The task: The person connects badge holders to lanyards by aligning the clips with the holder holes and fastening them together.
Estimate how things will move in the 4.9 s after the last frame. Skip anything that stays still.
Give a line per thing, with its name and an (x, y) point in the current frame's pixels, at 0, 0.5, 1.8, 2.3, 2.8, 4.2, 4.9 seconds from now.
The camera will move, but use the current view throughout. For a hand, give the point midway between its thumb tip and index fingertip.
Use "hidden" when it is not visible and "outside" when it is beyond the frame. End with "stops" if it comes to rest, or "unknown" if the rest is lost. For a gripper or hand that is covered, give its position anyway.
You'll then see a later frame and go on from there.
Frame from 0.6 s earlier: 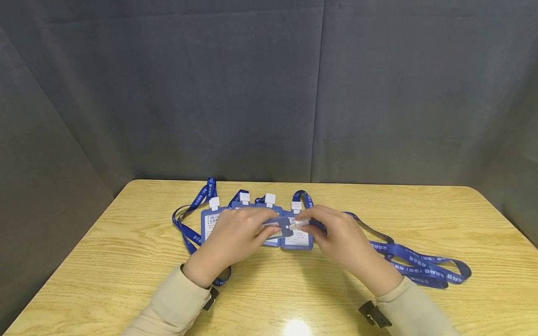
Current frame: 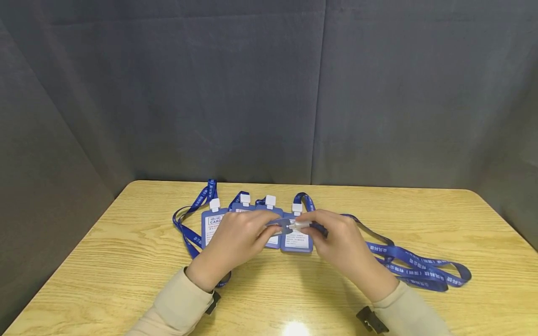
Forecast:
blue badge holder with ID card: (275, 226) (279, 227) (278, 230) (278, 228) (304, 235) (344, 234) (342, 243)
blue lanyard with white clip: (397, 254) (397, 254) (396, 254) (396, 254) (404, 260) (388, 263) (385, 264)
left hand: (281, 221) (286, 225) (286, 224) (285, 221) (291, 229) (287, 234) (288, 236)
right hand: (300, 222) (302, 222) (300, 225) (299, 221) (318, 204) (351, 192) (353, 205)

